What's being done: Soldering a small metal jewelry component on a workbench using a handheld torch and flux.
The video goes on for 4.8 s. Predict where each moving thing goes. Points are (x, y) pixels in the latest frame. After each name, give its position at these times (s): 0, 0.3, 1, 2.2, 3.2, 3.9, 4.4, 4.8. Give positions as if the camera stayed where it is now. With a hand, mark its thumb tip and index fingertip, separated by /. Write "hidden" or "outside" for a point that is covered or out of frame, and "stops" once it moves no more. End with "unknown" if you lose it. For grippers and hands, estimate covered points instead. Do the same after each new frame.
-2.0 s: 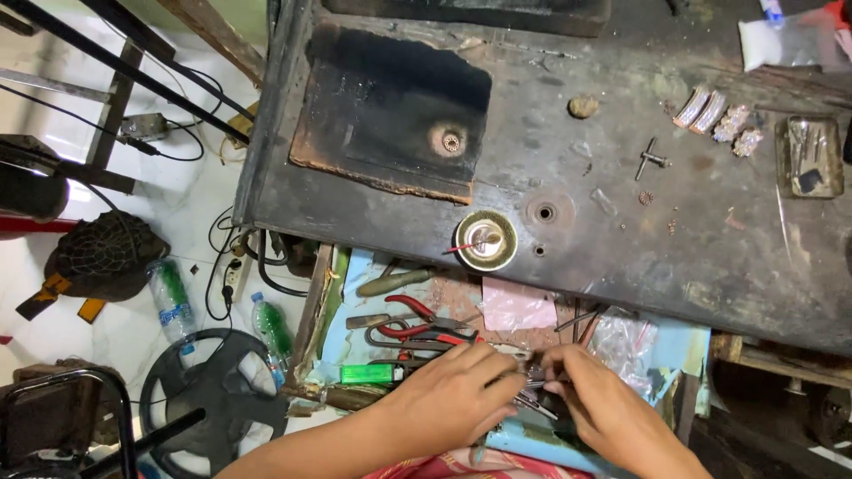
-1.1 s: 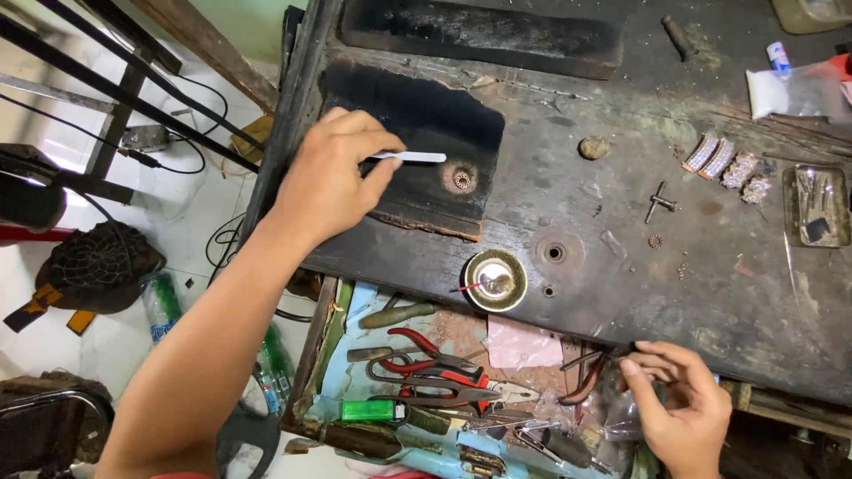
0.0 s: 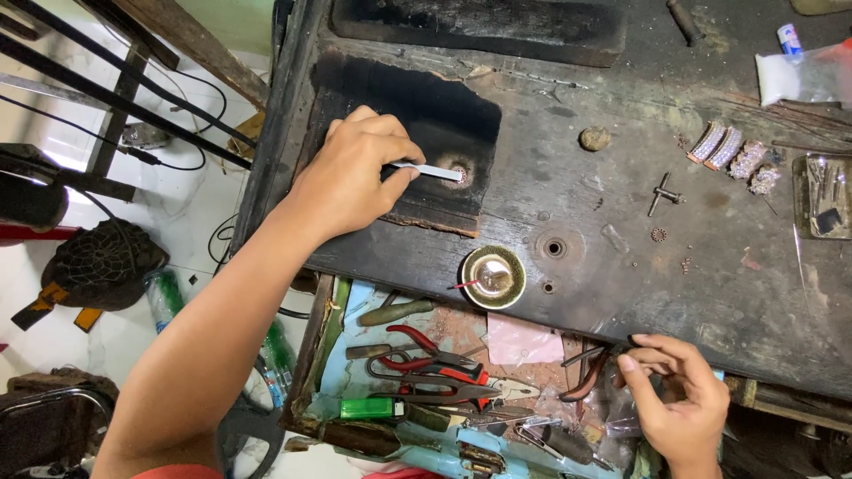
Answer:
blue-lined tool drawer: (493, 390) (493, 390) (493, 390) (493, 390) (500, 388) (507, 345) (515, 365) (515, 365)
handheld soldering torch: hidden hidden hidden hidden (268, 67) (262, 80) (58, 377) (478, 355)
green lighter: (371, 407) (371, 407) (371, 407) (371, 407) (371, 407) (371, 407) (371, 407) (403, 330)
left hand: (413, 173)/(420, 163) (416, 174)/(422, 165) (420, 174)/(425, 166) (417, 174)/(421, 167) (226, 298)/(223, 294) (245, 154)/(253, 155) (197, 372)/(212, 356) (398, 359)/(406, 330)
right hand: (626, 358)/(638, 340) (626, 358)/(639, 339) (626, 359)/(641, 337) (626, 360)/(641, 339) outside/(464, 454) (482, 389)/(507, 380) outside/(326, 373) (486, 417)/(459, 392)

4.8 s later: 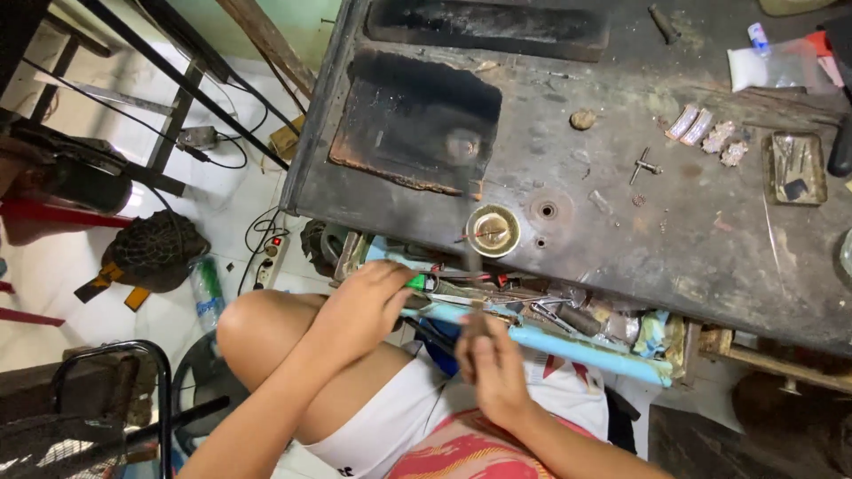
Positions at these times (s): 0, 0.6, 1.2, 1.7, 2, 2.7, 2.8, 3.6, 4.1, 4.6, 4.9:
handheld soldering torch: (475, 286) (526, 271) (498, 277) (493, 283) (492, 276) (428, 244) (423, 238) (430, 234) (432, 234) (423, 223) (429, 226)
green lighter: (415, 281) (410, 257) (471, 208) (428, 248) (410, 264) (401, 261) stops
left hand: (410, 293)/(418, 274) (405, 266)/(424, 254) (464, 184)/(480, 220) (420, 222)/(438, 254) (405, 243)/(419, 276) (418, 287)/(411, 256) (416, 285)/(403, 242) (418, 285)/(416, 250) stops
right hand: (480, 340)/(460, 325) (508, 336)/(518, 295) (482, 357)/(512, 302) (475, 353)/(505, 297) (472, 347)/(508, 289) (402, 368)/(436, 282) (393, 382)/(417, 298) (418, 412)/(407, 359) (541, 223)/(552, 207) stops

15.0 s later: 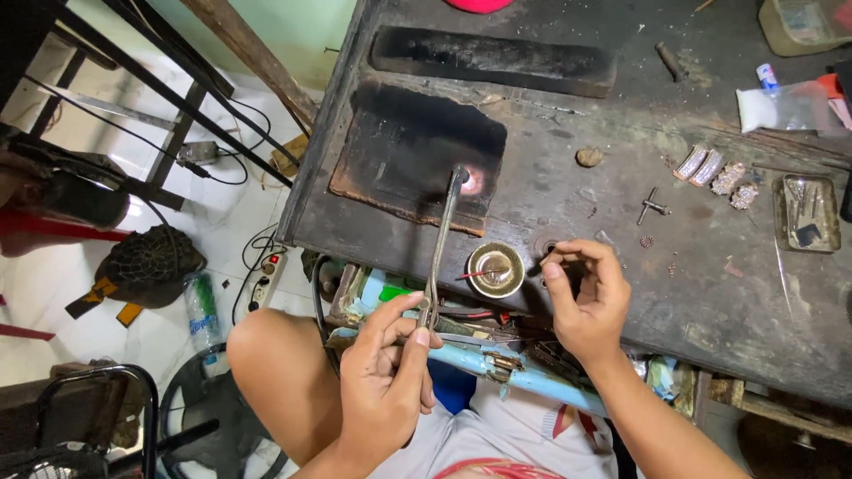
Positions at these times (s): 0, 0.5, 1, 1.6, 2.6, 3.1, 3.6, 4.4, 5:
right hand: (550, 265)/(561, 250) (549, 266)/(560, 250) (550, 266)/(561, 251) (557, 262)/(558, 251) (577, 260)/(553, 272) (577, 260)/(569, 248) stops

